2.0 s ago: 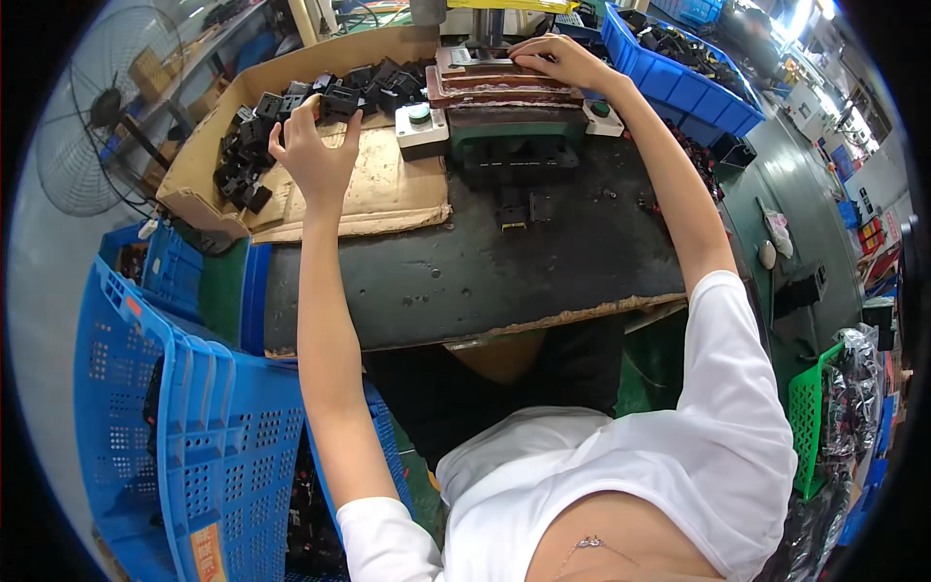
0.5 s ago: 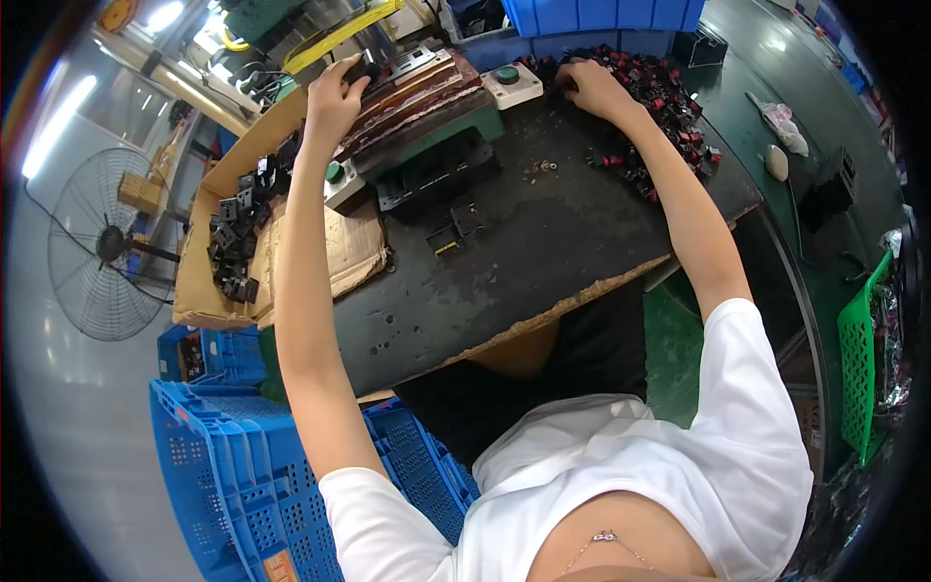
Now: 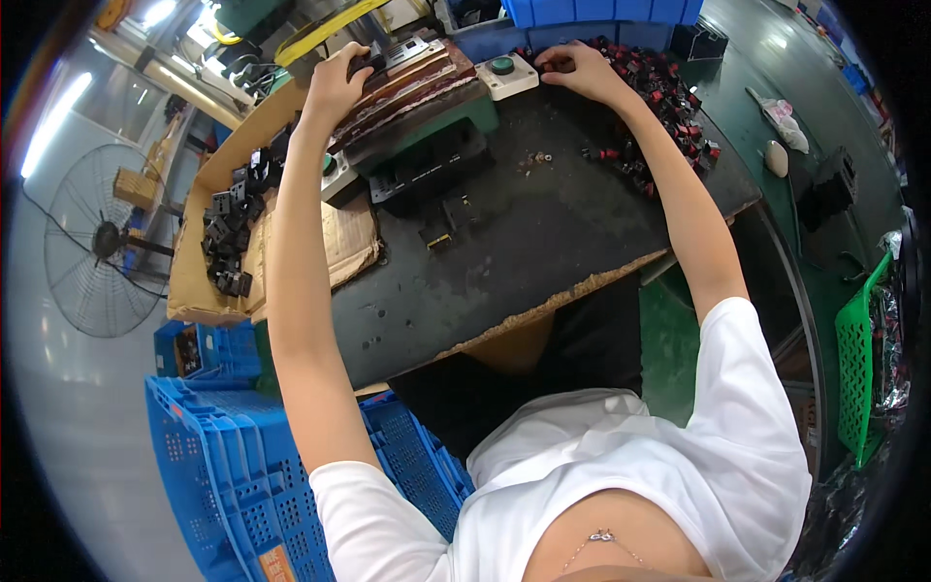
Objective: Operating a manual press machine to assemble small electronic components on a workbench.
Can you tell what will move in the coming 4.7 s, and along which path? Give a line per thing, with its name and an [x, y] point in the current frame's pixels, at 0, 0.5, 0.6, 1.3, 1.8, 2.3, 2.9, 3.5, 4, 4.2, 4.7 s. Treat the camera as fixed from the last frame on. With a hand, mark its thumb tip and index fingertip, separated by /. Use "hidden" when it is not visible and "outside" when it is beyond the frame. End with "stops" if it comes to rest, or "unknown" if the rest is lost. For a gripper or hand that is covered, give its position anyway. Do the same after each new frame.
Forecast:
small black module with yellow pins: [460, 211] [460, 211] [460, 211] [455, 214] [343, 111] [332, 80] [339, 76] [342, 76] [347, 81] stops
red and black rocker switch: [551, 67] [552, 51] [551, 50] [546, 50] [549, 48] [542, 50] [533, 52] [529, 52] [528, 53] [529, 40] [507, 21]
left hand: [371, 66]/[365, 47] [370, 66]/[367, 55] [370, 66]/[366, 54] [459, 235]/[452, 200] [353, 121]/[342, 96] [334, 82]/[321, 69] [339, 82]/[328, 71] [344, 85]/[337, 75] [307, 92]/[305, 86] [308, 152]/[303, 142] [333, 183]/[322, 162]
right hand: [546, 77]/[539, 60] [546, 57]/[544, 42] [545, 55]/[544, 40] [548, 46]/[539, 42] [552, 43]/[541, 39] unknown

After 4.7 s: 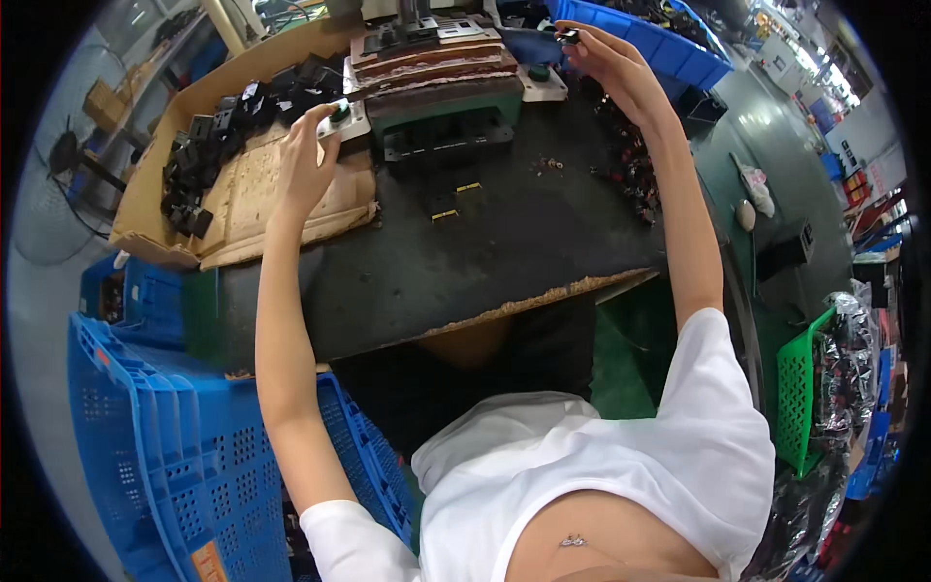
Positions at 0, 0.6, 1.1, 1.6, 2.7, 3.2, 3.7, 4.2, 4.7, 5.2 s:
red and black rocker switch: [569, 36] [473, 11] [474, 15] [473, 14] [471, 16] hidden hidden hidden hidden hidden
left hand: [336, 132]/[332, 106] [342, 130]/[330, 97] [347, 130]/[328, 92] [349, 130]/[329, 92] [352, 130]/[330, 92] [359, 127]/[338, 95] [359, 133]/[336, 99] [339, 116]/[305, 78] [343, 112]/[307, 74] [347, 104]/[311, 73]
right hand: [590, 35]/[563, 27] [474, 14]/[467, 4] [480, 17]/[471, 4] [478, 20]/[471, 8] [482, 14]/[467, 3] [552, 77]/[554, 76] [550, 77]/[552, 75] [525, 59]/[529, 58] [412, 43]/[416, 19] [415, 32]/outside

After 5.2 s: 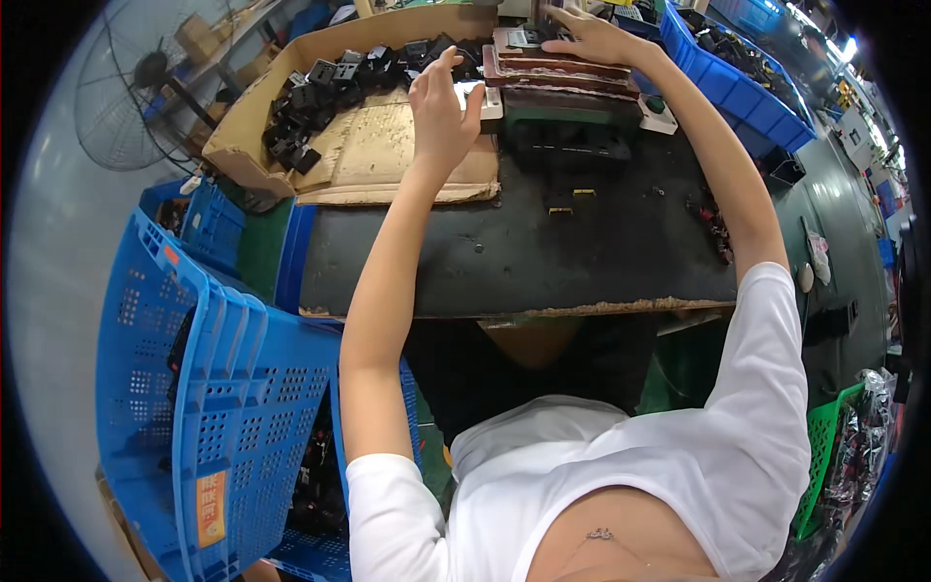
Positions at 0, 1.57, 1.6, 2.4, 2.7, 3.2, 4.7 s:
black slotted faceplate: [544, 32] [572, 147] [573, 148] [574, 157] [566, 121] [555, 112] [554, 112]
black square power socket: hidden [567, 139] [568, 140] [574, 152] [564, 119] [554, 108] [550, 114]
left hand: [480, 89]/[453, 51] [551, 147]/[541, 139] [550, 147]/[540, 139] [553, 162]/[548, 148] [530, 136]/[515, 127] [515, 121]/[501, 112] [512, 118]/[498, 112]
right hand: [544, 40]/[540, 9] [579, 157]/[583, 123] [578, 158]/[582, 124] [578, 170]/[581, 112] [630, 119]/[618, 94] [633, 113]/[611, 96] [607, 134]/[601, 102]

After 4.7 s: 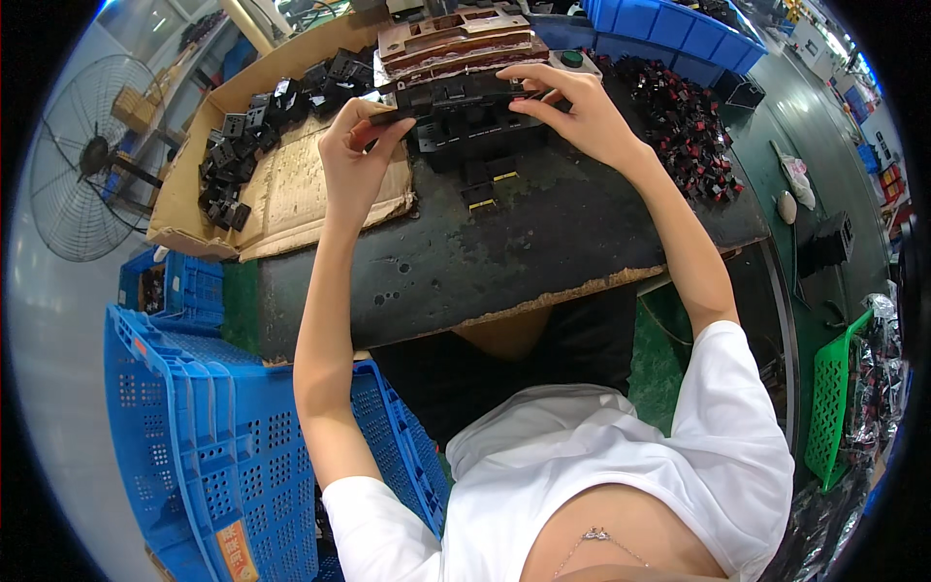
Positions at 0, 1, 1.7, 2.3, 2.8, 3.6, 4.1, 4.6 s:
black slotted faceplate: [457, 99] [464, 109] [464, 111] [457, 119] [458, 119] [451, 117] [258, 79] hidden
black square power socket: [457, 100] [467, 100] [465, 104] [459, 108] [459, 108] [453, 107] [261, 69] hidden
small black module with yellow pins: [415, 102] [416, 104] [412, 108] [407, 118] [407, 118] [399, 120] hidden hidden
left hand: [409, 121]/[392, 120] [402, 116]/[402, 112] [454, 146]/[438, 127] [456, 141]/[441, 120] [456, 145]/[441, 120] [450, 143]/[435, 118] [280, 107]/[250, 92] [267, 67]/[269, 46]
right hand: [516, 108]/[502, 73] [528, 85]/[514, 85] [526, 87]/[507, 93] [528, 79]/[504, 90] [529, 77]/[502, 89] [532, 69]/[518, 90] [538, 69]/[504, 91] [512, 127]/[514, 111]

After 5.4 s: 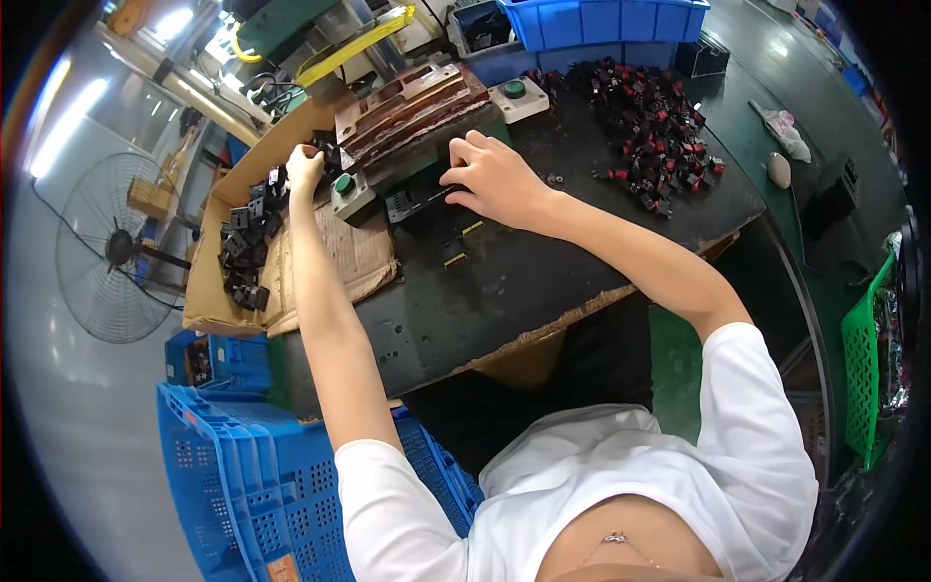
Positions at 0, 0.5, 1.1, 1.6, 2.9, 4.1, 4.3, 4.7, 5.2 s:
black slotted faceplate: [429, 194] [425, 195] [428, 190] [365, 112] [380, 98] [413, 80] stops
black square power socket: [310, 151] [293, 166] [289, 212] [293, 194] [280, 202] [379, 84] stops
red and black rocker switch: hidden hidden hidden hidden hidden [553, 97] [552, 82] [524, 73] [521, 65]
left hand: [321, 152]/[311, 149] [304, 163]/[292, 156] [274, 199]/[282, 196] [297, 189]/[289, 181] [282, 194]/[273, 188] [383, 93]/[377, 64] [380, 93]/[378, 64] [392, 89]/[381, 70] [395, 99]/[380, 80]
right hand: [452, 198]/[451, 183] [442, 183]/[441, 174] [462, 172]/[450, 165] [419, 88]/[393, 85] [437, 68]/[434, 61] [561, 103]/[551, 94] [553, 82]/[548, 76] [534, 72]/[516, 64] [530, 73]/[512, 57]

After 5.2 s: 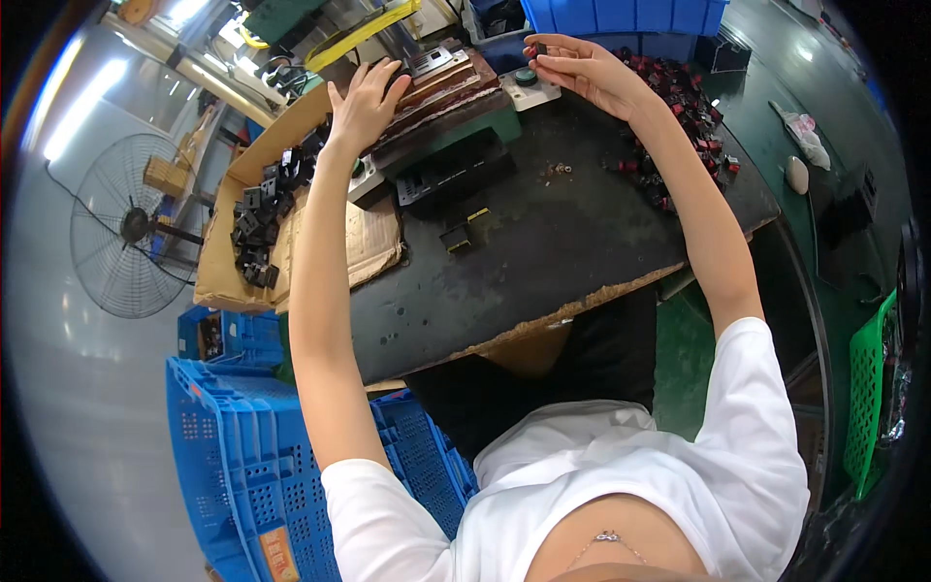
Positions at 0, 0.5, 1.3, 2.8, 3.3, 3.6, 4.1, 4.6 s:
small black module with yellow pins: [455, 237] [455, 232] [450, 231] [371, 82] [373, 83] stops
red and black rocker switch: [535, 51] [542, 44] [533, 59] [531, 60] [526, 60] [530, 57] [541, 43] [522, 68]
left hand: [409, 82]/[395, 63] [465, 223]/[452, 213] [468, 230]/[428, 230] [371, 83]/[367, 73] [369, 86]/[366, 78] [348, 82]/[348, 73] [350, 159]/[343, 145] [367, 170]/[347, 153]
right hand: [544, 59]/[527, 43] [543, 45]/[533, 42] [537, 56]/[528, 52] [534, 53]/[526, 53] [531, 54]/[523, 53] [537, 50]/[525, 49] [557, 39]/[535, 44] [528, 68]/[529, 62]

